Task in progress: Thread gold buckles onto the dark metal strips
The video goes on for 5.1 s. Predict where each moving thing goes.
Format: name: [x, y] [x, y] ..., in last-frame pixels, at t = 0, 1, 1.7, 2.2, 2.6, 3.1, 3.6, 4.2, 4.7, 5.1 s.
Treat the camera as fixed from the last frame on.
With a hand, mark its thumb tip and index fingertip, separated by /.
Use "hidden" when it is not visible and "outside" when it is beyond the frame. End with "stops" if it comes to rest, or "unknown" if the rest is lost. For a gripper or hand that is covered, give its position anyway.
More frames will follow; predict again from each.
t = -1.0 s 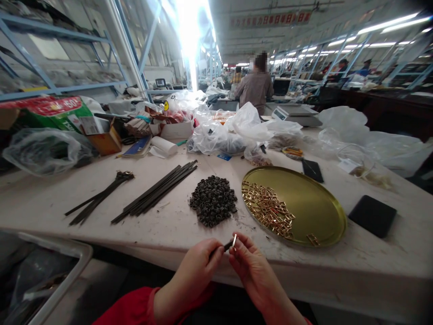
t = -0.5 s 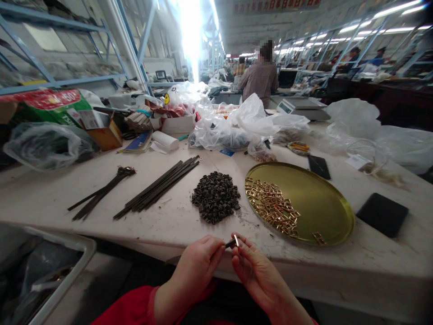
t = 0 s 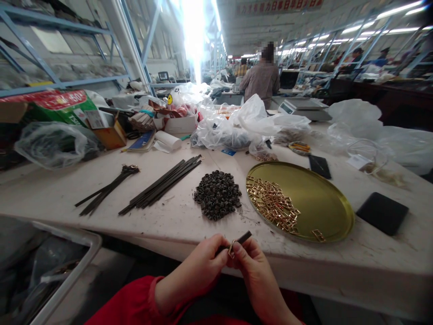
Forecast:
dark strip: [223, 249] [226, 264] [224, 257] [227, 261] [234, 252] [212, 232] [225, 222] [226, 237] [227, 244] [229, 257]
gold buckle: [231, 249] [230, 256] [233, 255] [235, 257] [236, 249] [222, 228] [229, 222] [227, 237] [234, 244] [234, 249]
small dark loop: hidden hidden hidden hidden hidden [230, 206] [231, 222] [229, 235] hidden hidden
left hand: [231, 252]/[235, 261] [232, 255]/[231, 263] [231, 262]/[235, 268] [229, 260]/[237, 259] [234, 257]/[244, 244] [220, 229]/[220, 238] [225, 221]/[227, 229] [226, 239]/[235, 228] [231, 246]/[230, 224] [232, 252]/[226, 253]
right hand: [234, 244]/[234, 252] [234, 263]/[233, 267] [237, 260]/[234, 257] [242, 261]/[235, 261] [231, 242]/[230, 257] [233, 208]/[230, 205] [231, 221]/[233, 225] [234, 237]/[231, 235] [235, 244]/[225, 233] [234, 252]/[228, 242]

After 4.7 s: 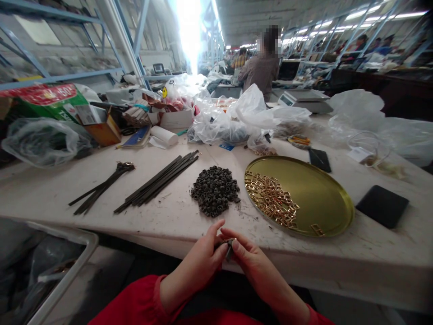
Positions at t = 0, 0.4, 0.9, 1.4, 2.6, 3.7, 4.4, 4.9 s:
dark strip: [223, 243] [225, 257] [226, 269] [226, 266] [226, 271] [227, 269] [201, 227] [196, 228]
gold buckle: [231, 242] [231, 248] [232, 259] [233, 256] [233, 267] [234, 267] [239, 226] [237, 224]
left hand: [227, 244]/[227, 222] [229, 250]/[223, 251] [226, 260]/[221, 262] [230, 263]/[227, 262] [224, 276]/[226, 274] [232, 277]/[236, 270] [213, 224]/[211, 229] [172, 180]/[172, 181]
right hand: [232, 242]/[222, 231] [230, 251]/[225, 240] [231, 268]/[226, 253] [232, 263]/[226, 251] [230, 266]/[230, 269] [229, 273]/[226, 249] [245, 222]/[245, 232] unknown

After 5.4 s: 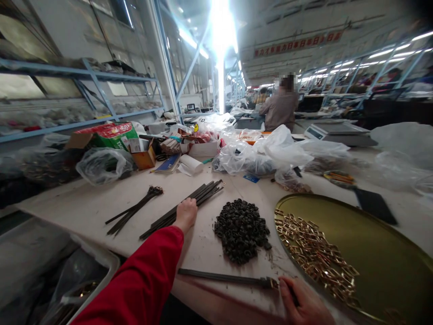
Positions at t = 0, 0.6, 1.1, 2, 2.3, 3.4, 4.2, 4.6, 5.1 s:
dark strip: [191, 200] [234, 310] [226, 297] [227, 323] [238, 296] [258, 317] [248, 284] [240, 299] [237, 310]
small dark loop: hidden hidden [267, 242] [270, 261] [274, 284] [265, 313] [260, 282] hidden hidden
gold buckle: hidden hidden hidden hidden hidden hidden [300, 257] [315, 261] [275, 307]
left hand: [197, 206]/[195, 205] [236, 312]/[241, 320] [241, 284]/[246, 286] [245, 303]/[256, 296] [253, 296]/[254, 303] [265, 318]/outside [255, 284]/[253, 295] [257, 293]/[258, 305] [270, 296]/[266, 301]
right hand: [282, 285]/[279, 283] [275, 276]/[274, 287] [267, 242]/[266, 243] [269, 262]/[271, 262] [278, 287]/[274, 274] [278, 308]/[274, 301] [306, 257]/[305, 259] [312, 252]/[312, 258] [277, 303]/[271, 300]

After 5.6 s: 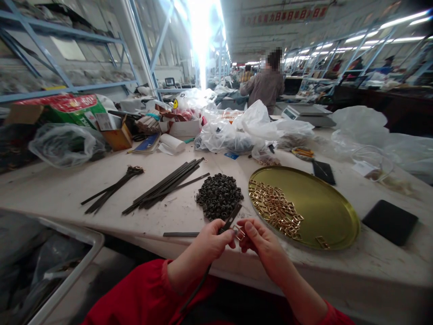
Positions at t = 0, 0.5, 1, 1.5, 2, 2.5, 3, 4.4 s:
dark strip: [211, 257] [221, 232] [224, 224] [213, 239] [217, 237] [221, 239] [227, 252] [219, 249]
gold buckle: [238, 233] [232, 228] [239, 227] [243, 228] [232, 233] [228, 240] [231, 251] [229, 242]
left hand: [236, 231]/[232, 235] [235, 232]/[232, 239] [228, 224]/[230, 234] [225, 240]/[224, 252] [227, 239]/[227, 248] [232, 240]/[227, 244] [233, 252]/[224, 254] [231, 252]/[230, 247]
right hand: [243, 227]/[237, 228] [236, 228]/[234, 224] [242, 224]/[244, 219] [245, 229]/[245, 222] [236, 234]/[236, 225] [230, 238]/[227, 238] [237, 249]/[229, 252] [236, 254]/[229, 245]

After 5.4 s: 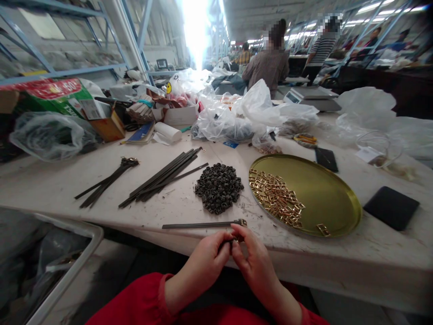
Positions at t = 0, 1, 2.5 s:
dark strip: [229, 242] [234, 254] [210, 227]
gold buckle: [235, 240] [237, 251] [220, 226]
left hand: [232, 244]/[241, 245] [239, 259]/[236, 251] [222, 225]/[221, 231]
right hand: [235, 243]/[231, 227] [243, 249]/[237, 249] [238, 197]/[236, 197]

